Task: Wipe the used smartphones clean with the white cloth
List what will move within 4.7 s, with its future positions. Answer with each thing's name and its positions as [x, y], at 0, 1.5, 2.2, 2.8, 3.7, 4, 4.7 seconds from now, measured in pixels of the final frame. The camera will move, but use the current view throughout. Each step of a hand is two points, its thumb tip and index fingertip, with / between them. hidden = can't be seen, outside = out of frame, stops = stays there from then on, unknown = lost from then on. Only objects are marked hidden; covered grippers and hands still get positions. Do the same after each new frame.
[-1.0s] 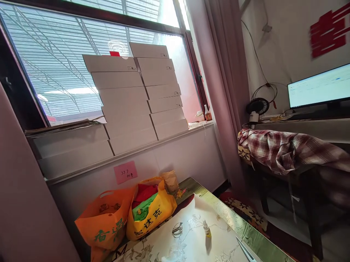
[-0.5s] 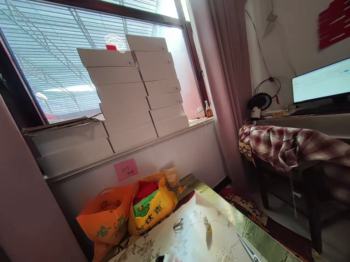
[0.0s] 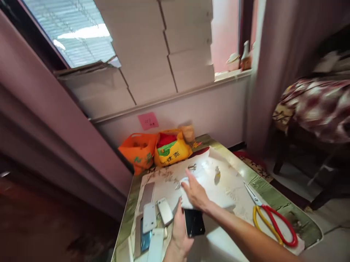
white cloth: [211, 202] [211, 209] [212, 205] [214, 209] [213, 220] [217, 211] [217, 231]
white smartphone with cracked black screen: hidden [186, 216] [186, 213] [188, 217] [183, 205] [186, 213] hidden
right hand: [183, 184]/[185, 172] [187, 205]/[179, 195] [193, 206]/[185, 196] [187, 201]/[184, 198] [188, 225]/[182, 218] [192, 204]/[187, 200] [190, 237]/[188, 211]

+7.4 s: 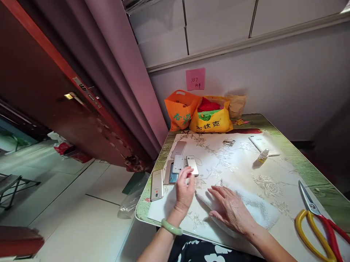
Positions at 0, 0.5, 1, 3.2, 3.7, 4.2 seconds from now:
gold keypad phone: [157, 185] [157, 185] [156, 181] [209, 159] [210, 155] [215, 156]
small spray bottle with yellow liquid: [263, 156] [263, 156] [263, 156] [258, 154] [236, 156] [234, 154]
left hand: [192, 175]/[194, 171] [155, 185]/[147, 180] [160, 186]/[148, 178] [205, 157]/[212, 158] [203, 151]/[210, 155] [205, 152]/[214, 157]
right hand: [211, 210]/[208, 193] [212, 209]/[208, 197] [212, 209]/[209, 196] [259, 146]/[270, 150] [240, 153]/[238, 144] [233, 157]/[234, 145]

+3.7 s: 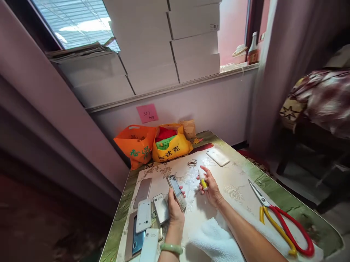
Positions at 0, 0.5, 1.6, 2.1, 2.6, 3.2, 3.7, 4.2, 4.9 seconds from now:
gold keypad phone: [177, 192] [181, 191] [183, 194] [184, 194] [183, 195] [179, 196] stops
small spray bottle with yellow liquid: [202, 180] [200, 178] [197, 188] [195, 189] [195, 189] [191, 186] [192, 191] [184, 190] [182, 197]
left hand: [171, 188]/[180, 189] [172, 189]/[184, 189] [174, 190]/[188, 191] [175, 190]/[188, 191] [173, 190]/[187, 190] [171, 190]/[184, 189] [168, 192]/[184, 191] [171, 190]/[180, 188] [171, 190]/[178, 188]
right hand: [203, 176]/[200, 167] [199, 183]/[196, 170] [196, 192]/[192, 178] [196, 192]/[191, 179] [195, 193]/[191, 179] [188, 193]/[187, 174] [192, 196]/[189, 178] [186, 196]/[181, 180] [186, 201]/[179, 185]

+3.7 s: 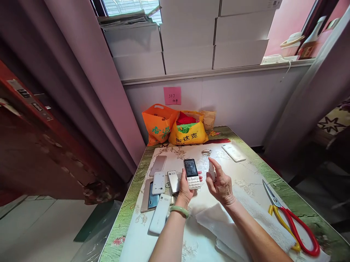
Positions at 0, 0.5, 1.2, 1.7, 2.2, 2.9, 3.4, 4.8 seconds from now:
small spray bottle with yellow liquid: [212, 170] [203, 168] [199, 173] [204, 177] [209, 182] [207, 170] [205, 181] [242, 167]
left hand: [184, 167]/[197, 170] [187, 167]/[194, 168] [186, 167]/[193, 167] [185, 167]/[197, 170] [191, 170]/[192, 169] [190, 168]/[195, 167] stops
right hand: [209, 174]/[210, 159] [202, 174]/[200, 160] [201, 178]/[197, 164] [204, 192]/[198, 177] [208, 186]/[206, 172] [206, 173]/[204, 162] [205, 186]/[201, 172] [236, 164]/[243, 159]

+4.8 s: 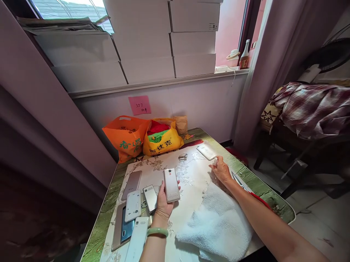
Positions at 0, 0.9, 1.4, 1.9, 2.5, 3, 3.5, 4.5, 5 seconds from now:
white cloth: [218, 224] [203, 214] [207, 197] [208, 195] [209, 195] [209, 194] [208, 198] [205, 202] [206, 199]
gold keypad phone: [172, 185] [172, 187] [173, 186] [177, 189] [178, 191] [179, 193] [180, 191] [178, 189] [177, 188]
left hand: [165, 180]/[172, 175] [165, 182]/[174, 179] [168, 182]/[175, 179] [173, 182]/[179, 180] [176, 183]/[182, 182] [177, 184]/[182, 184] [176, 183]/[183, 184] [174, 183]/[182, 183] unknown
right hand: [210, 165]/[215, 158] [191, 190]/[190, 193] [178, 195]/[174, 189] [184, 184]/[180, 179] [188, 181]/[185, 175] [190, 180]/[187, 174] [183, 193]/[178, 187] [177, 205]/[172, 201] [177, 205]/[170, 200]

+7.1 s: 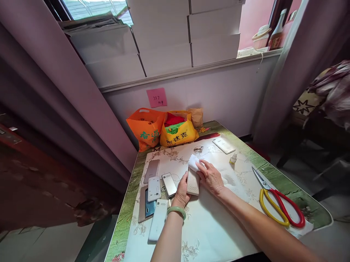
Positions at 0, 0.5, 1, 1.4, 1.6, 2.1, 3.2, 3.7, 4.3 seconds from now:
white cloth: [219, 177] [222, 184] [224, 193] [225, 192] [223, 193] [224, 199] [223, 195] [225, 192] [219, 188]
right hand: [200, 171]/[195, 165] [199, 178]/[195, 172] [199, 190]/[194, 183] [200, 187]/[194, 178] [197, 186]/[192, 179] [198, 196]/[191, 188] [200, 190]/[196, 181] [200, 184]/[198, 176] [200, 175]/[198, 168]

